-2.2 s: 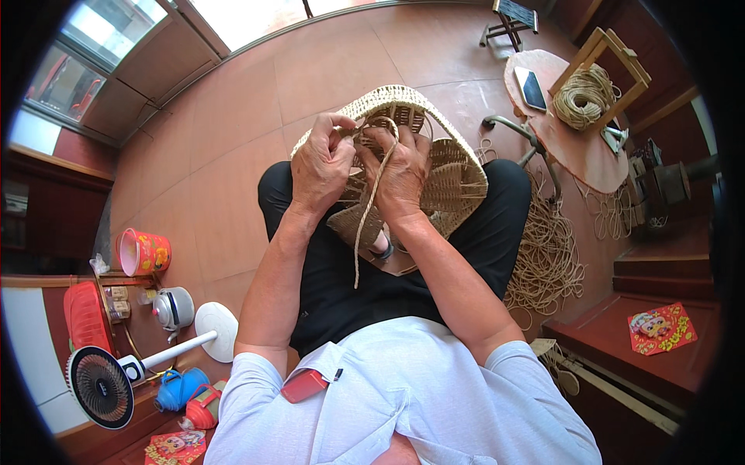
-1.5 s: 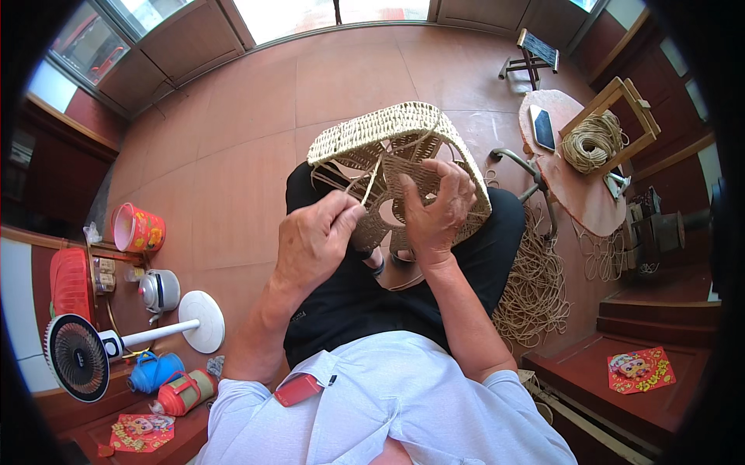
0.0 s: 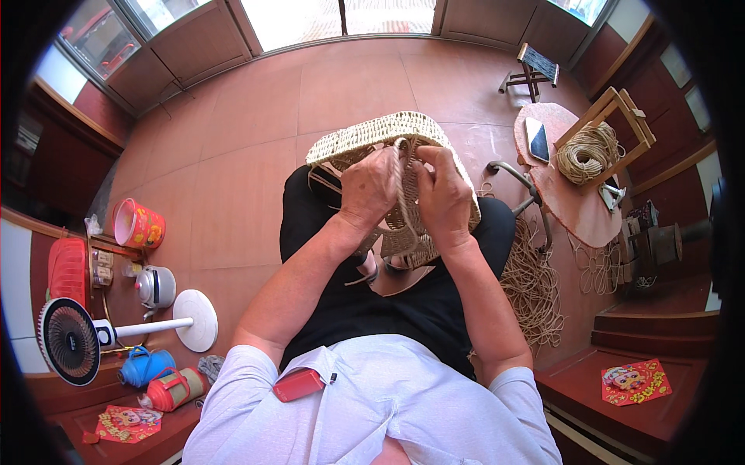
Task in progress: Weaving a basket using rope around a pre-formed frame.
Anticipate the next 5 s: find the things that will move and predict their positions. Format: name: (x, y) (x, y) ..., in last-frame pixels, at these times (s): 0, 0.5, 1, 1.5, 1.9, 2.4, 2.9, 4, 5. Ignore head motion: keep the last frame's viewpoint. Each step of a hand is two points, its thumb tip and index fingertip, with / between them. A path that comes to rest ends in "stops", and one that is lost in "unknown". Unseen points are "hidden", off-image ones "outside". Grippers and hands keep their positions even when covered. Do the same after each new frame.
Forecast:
tan rope strand: (400, 192) (385, 191) (484, 181) (371, 145) (387, 154) (384, 162) (459, 193) (471, 230) (481, 221)
left hand: (402, 159)/(397, 160) (403, 169)/(399, 165) (420, 174)/(423, 166) (434, 180)/(433, 174) (434, 183)/(433, 179) (438, 182)/(435, 181) (444, 188)/(443, 179) (441, 200)/(448, 190) (457, 210)/(456, 194)
right hand: (418, 163)/(425, 149) (411, 168)/(431, 131) (525, 192)/(526, 181) (465, 181)/(464, 163) (445, 177)/(444, 177) (458, 185)/(453, 182) (478, 213)/(471, 207) (436, 210)/(446, 178) (463, 212)/(462, 196)

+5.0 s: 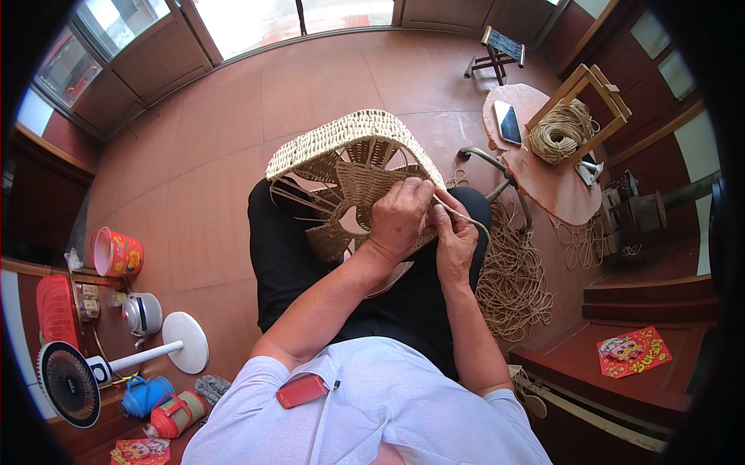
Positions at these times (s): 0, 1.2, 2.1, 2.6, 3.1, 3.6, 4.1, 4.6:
woven rope basket: (359, 186) (359, 177) (359, 186) (363, 183) (365, 182) (357, 175) (352, 171) (355, 178)
tan rope strand: (456, 214) (462, 200) (455, 181) (345, 142) (360, 100) (418, 120) (419, 159) (310, 158)
left hand: (431, 205)/(427, 189) (396, 176)/(393, 174) (428, 205)/(428, 192) (356, 155)/(363, 183) (391, 143)/(393, 135) (384, 171)/(389, 117) (375, 183)/(381, 142) (279, 142)/(283, 121)
right hand: (437, 206)/(435, 189) (402, 181)/(395, 180) (483, 211)/(462, 214) (405, 190)/(405, 170) (382, 190)/(386, 166) (381, 186)/(386, 172) (388, 192)/(391, 167) (357, 199)/(355, 163)

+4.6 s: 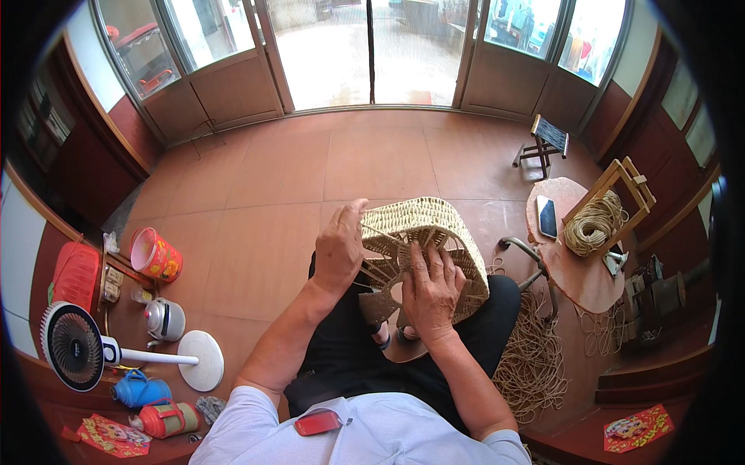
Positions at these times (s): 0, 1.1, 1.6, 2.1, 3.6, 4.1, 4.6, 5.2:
tan rope strand: (382, 232) hidden hidden hidden (408, 232) (408, 262) (410, 270) (412, 281)
left hand: (358, 213)/(364, 196) (402, 254)/(395, 213) (397, 256)/(389, 222) (405, 255)/(399, 216) (402, 237)/(392, 252) (375, 240)/(382, 235) (383, 248)/(388, 219) (423, 320)/(439, 307)
right hand: (411, 274)/(416, 243) (408, 259)/(415, 238) (413, 261)/(418, 240) (413, 262)/(415, 240) (399, 243)/(410, 246) (394, 250)/(403, 241) (397, 260)/(403, 242) (389, 257)/(406, 251)

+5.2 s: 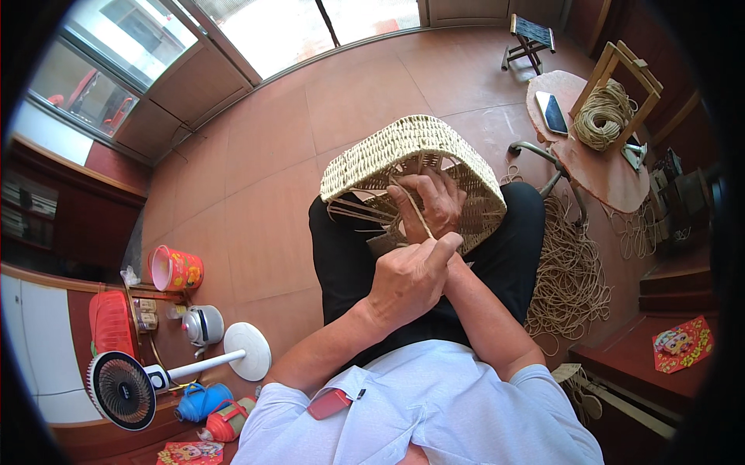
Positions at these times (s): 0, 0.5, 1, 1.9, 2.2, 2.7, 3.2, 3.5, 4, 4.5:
tan rope strand: (417, 213) (433, 212) (448, 213) (395, 152) (451, 170) (482, 166) (468, 194) (473, 196) (482, 199) (457, 180)
left hand: (440, 253)/(454, 235) (465, 246)/(479, 224) (408, 177)/(406, 172) (417, 177)/(415, 174) (418, 177)/(417, 171) (453, 174)/(445, 176) (458, 185)/(456, 183) (458, 182)/(456, 182) (462, 185)/(457, 177) (454, 180)/(452, 174)
right hand: (387, 193)/(404, 181) (406, 197)/(414, 185) (428, 177)/(437, 175) (430, 173)/(429, 130) (449, 172)/(460, 166) (495, 168)/(510, 164) (474, 196)/(472, 180) (475, 172)/(470, 174) (484, 205)/(478, 200) (465, 182)/(461, 172)

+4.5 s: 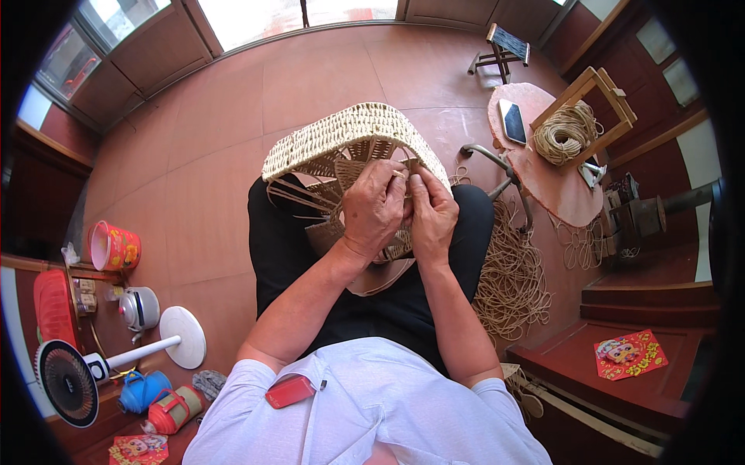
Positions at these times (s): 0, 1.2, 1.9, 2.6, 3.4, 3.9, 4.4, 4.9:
tan rope strand: (405, 174) (399, 163) (417, 188) (386, 163) (374, 165) (367, 167) (355, 161) hidden
left hand: (402, 174)/(401, 168) (399, 178)/(403, 173) (413, 192)/(415, 179) (386, 155)/(389, 150) (379, 171)/(400, 123) (351, 166)/(346, 155) (348, 161)/(340, 153) (313, 163)/(307, 161)
right hand: (413, 177)/(410, 167) (412, 172)/(402, 173) (414, 201)/(412, 195) (393, 185)/(395, 163) (389, 180)/(388, 165) (389, 184)/(391, 166) (376, 170)/(368, 153) (368, 162)/(370, 156)

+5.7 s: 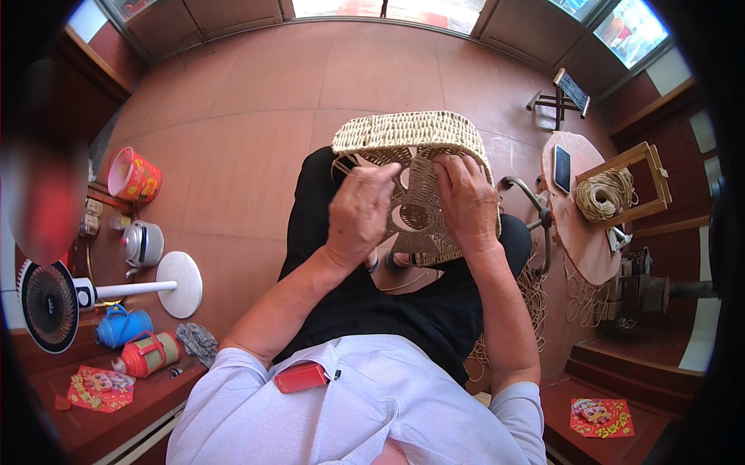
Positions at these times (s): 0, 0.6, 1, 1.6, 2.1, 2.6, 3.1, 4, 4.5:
woven rope basket: (417, 184) (427, 184) (428, 182) (404, 175) (405, 180) (409, 183) (410, 184) (408, 185) (415, 177)
red-handled scissors: hidden (307, 281) (311, 282) (277, 249) (380, 205) (399, 201) (397, 199) hidden hidden
left hand: (390, 182)/(398, 163) (272, 286)/(276, 286) (313, 296)/(311, 294) (284, 250)/(286, 253) (381, 229)/(370, 206) (395, 221)/(385, 203) (395, 217)/(384, 205) (289, 266)/(281, 272) (288, 265)/(284, 269)
right hand: (438, 167)/(442, 161) (473, 167)/(473, 161) (479, 173)/(479, 167) (444, 171)/(445, 164) (439, 169)/(440, 163) (437, 170)/(437, 163) (437, 169)/(438, 163) (435, 165)/(440, 161) (434, 170)/(439, 170)

